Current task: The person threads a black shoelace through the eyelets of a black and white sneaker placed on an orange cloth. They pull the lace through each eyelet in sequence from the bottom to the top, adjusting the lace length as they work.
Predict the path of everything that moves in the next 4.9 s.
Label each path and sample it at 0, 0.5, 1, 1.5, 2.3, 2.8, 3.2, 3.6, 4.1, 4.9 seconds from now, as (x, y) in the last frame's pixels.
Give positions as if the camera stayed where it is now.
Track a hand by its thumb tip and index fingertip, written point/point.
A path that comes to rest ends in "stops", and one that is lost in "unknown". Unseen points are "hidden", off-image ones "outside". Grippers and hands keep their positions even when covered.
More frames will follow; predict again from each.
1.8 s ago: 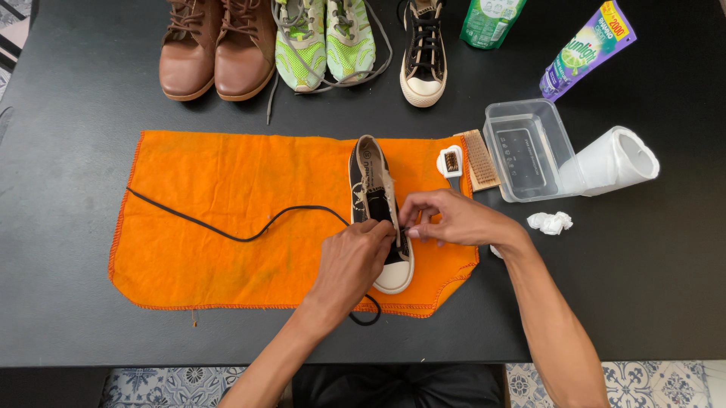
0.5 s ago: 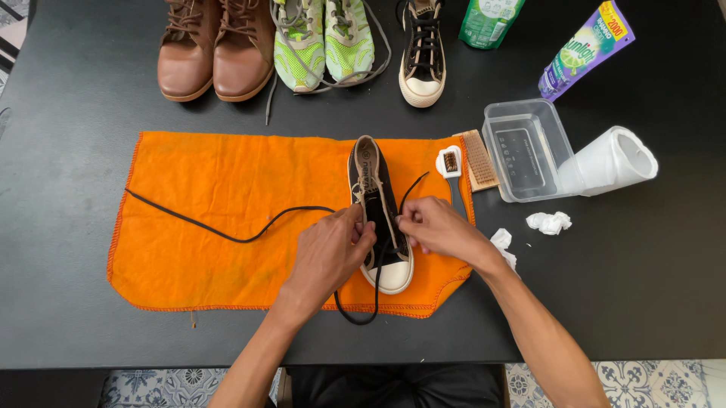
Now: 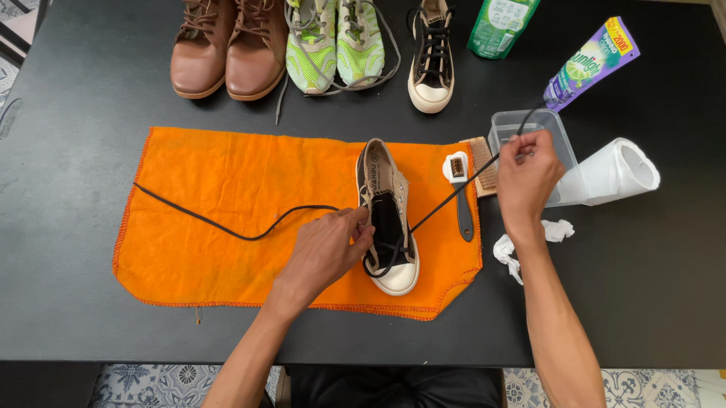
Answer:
black shoelace: (391, 249) (387, 249) (384, 239) (380, 237) stops
black and white sneaker: (387, 218) (383, 210) (383, 210) (383, 210) (378, 207) stops
left hand: (369, 234)/(358, 239) (351, 206)/(346, 241) (340, 227)/(335, 238) (351, 234)/(352, 227) (339, 214)/(343, 222) (353, 214)/(350, 214) (341, 208)/(339, 214) (342, 205)/(337, 208) (318, 186)/(310, 184) (365, 202)/(376, 203)
right hand: (516, 139)/(517, 146) (425, 205)/(429, 230) (423, 190)/(421, 198) (420, 192)/(406, 203) (429, 196)/(420, 207) (425, 193)/(419, 202) (441, 194)/(432, 200) (438, 194)/(430, 200) (486, 142)/(477, 148) outside/(659, 45)

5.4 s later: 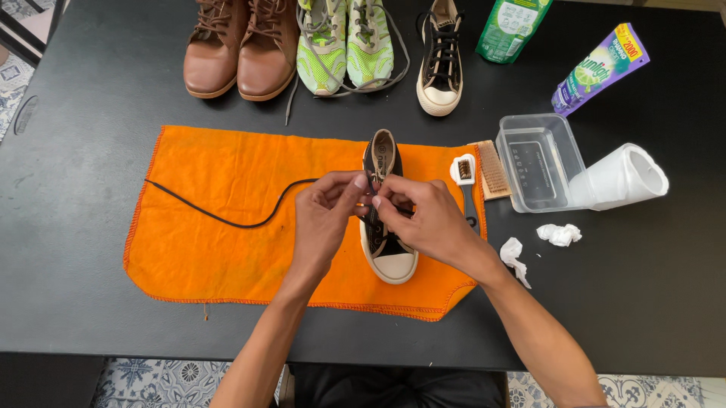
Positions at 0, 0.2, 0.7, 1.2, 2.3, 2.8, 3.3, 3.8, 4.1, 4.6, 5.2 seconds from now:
left hand: (363, 178)/(369, 172) (379, 186)/(373, 175) (360, 226)/(369, 220) (366, 222)/(370, 222) (376, 219)/(388, 213) (368, 214)/(378, 215) (382, 228)/(386, 189) (374, 216)/(387, 202) (379, 221)/(394, 211) (383, 239)/(381, 219) (390, 234)/(376, 225)
right hand: (380, 201)/(382, 213) (382, 209)/(387, 223) (395, 223)/(389, 219) (397, 229)/(396, 220) (401, 222)/(390, 198) (399, 225)/(394, 221) (398, 214)/(393, 215) (406, 201)/(403, 204) (404, 200)/(401, 203) (443, 159)/(438, 159) outside/(596, 2)

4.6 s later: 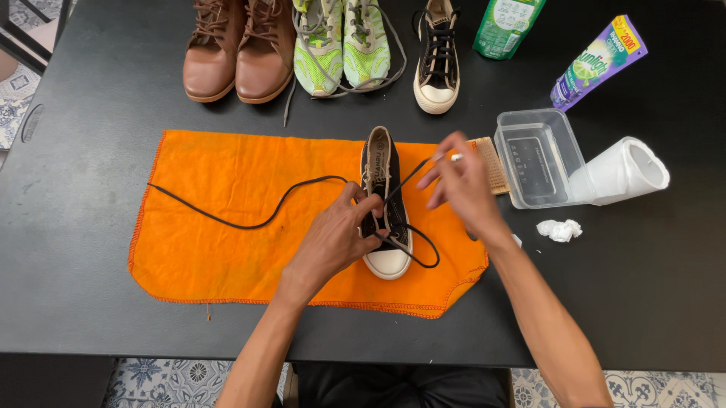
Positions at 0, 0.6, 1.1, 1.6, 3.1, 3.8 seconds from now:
left hand: (380, 239)/(377, 218) (387, 233)/(372, 224) (381, 223)/(373, 219) (383, 209)/(373, 205) (369, 202)/(373, 201) (337, 171)/(332, 164)
right hand: (438, 158)/(433, 158) outside (427, 189)/(433, 199) (404, 175)/(388, 159) (392, 197)/(399, 199) (391, 193)/(397, 198)

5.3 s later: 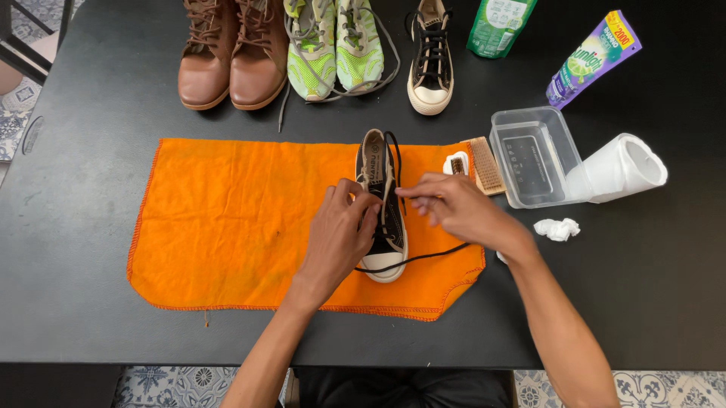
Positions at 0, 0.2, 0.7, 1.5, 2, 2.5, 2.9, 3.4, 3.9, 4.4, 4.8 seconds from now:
left hand: (375, 208)/(377, 209) (373, 219)/(373, 216) (376, 223)/(380, 219) (382, 221)/(386, 215) (381, 224)/(379, 219) (381, 223)/(377, 220) (377, 224)/(376, 220) (375, 221)/(374, 218) (364, 210)/(362, 209) (255, 174)/(255, 171) (335, 242)/(318, 239)
right hand: (425, 198)/(402, 196) (407, 203)/(398, 197) (400, 205)/(388, 206) (400, 217)/(391, 210) (425, 183)/(421, 180) (409, 193)/(406, 195) (423, 172)/(431, 184) (396, 203)/(385, 207) (388, 209)/(393, 209) (402, 216)/(396, 211) (412, 245)/(416, 251)

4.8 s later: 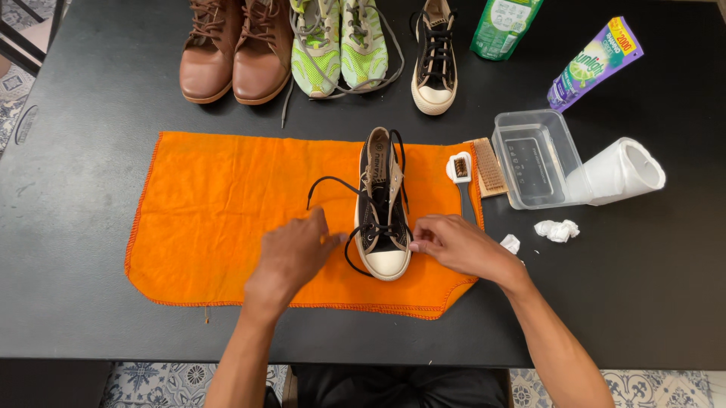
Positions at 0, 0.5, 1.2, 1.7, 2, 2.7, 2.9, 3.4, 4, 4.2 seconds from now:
left hand: (338, 241)/(321, 237) (369, 260)/(363, 273) (346, 189)/(353, 185) (362, 190)/(360, 187) (316, 158)/(313, 164) (296, 175)/(288, 193) (356, 192)/(350, 228) (350, 179)/(347, 189) (354, 211)/(374, 206) (348, 204)/(362, 212)
right hand: (416, 246)/(420, 251) (416, 246)/(425, 253) (419, 193)/(411, 191) (391, 200)/(403, 205) (398, 203)/(403, 217) (395, 206)/(397, 219) (390, 198)/(395, 211) (400, 201)/(406, 212) (393, 200)/(395, 209) (391, 205)/(395, 209)

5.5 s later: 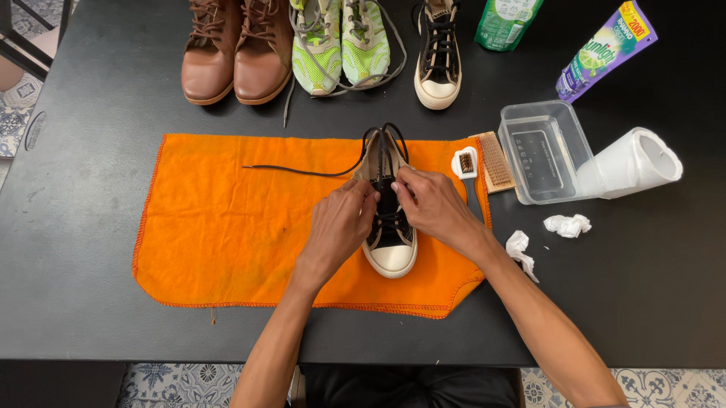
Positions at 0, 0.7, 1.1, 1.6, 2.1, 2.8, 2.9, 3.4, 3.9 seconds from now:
black shoelace: (388, 221) (386, 224) (384, 226) (387, 217) (392, 208) (378, 199) (376, 210) (380, 230) (380, 229)
left hand: (375, 199)/(370, 205) (362, 191)/(381, 186) (368, 193)/(377, 175) (369, 188)/(378, 184) (357, 169)/(382, 173) (219, 149)/(242, 142) (230, 146)/(252, 139) (338, 196)/(341, 198) (343, 213)/(341, 214)
right hand: (397, 184)/(399, 194) (400, 191)/(402, 186) (419, 178)/(417, 166) (548, 107)/(565, 72) (473, 167)/(466, 154) (432, 214)/(425, 203) (423, 222)/(410, 215) (399, 179)/(394, 181) (390, 181)/(392, 178)

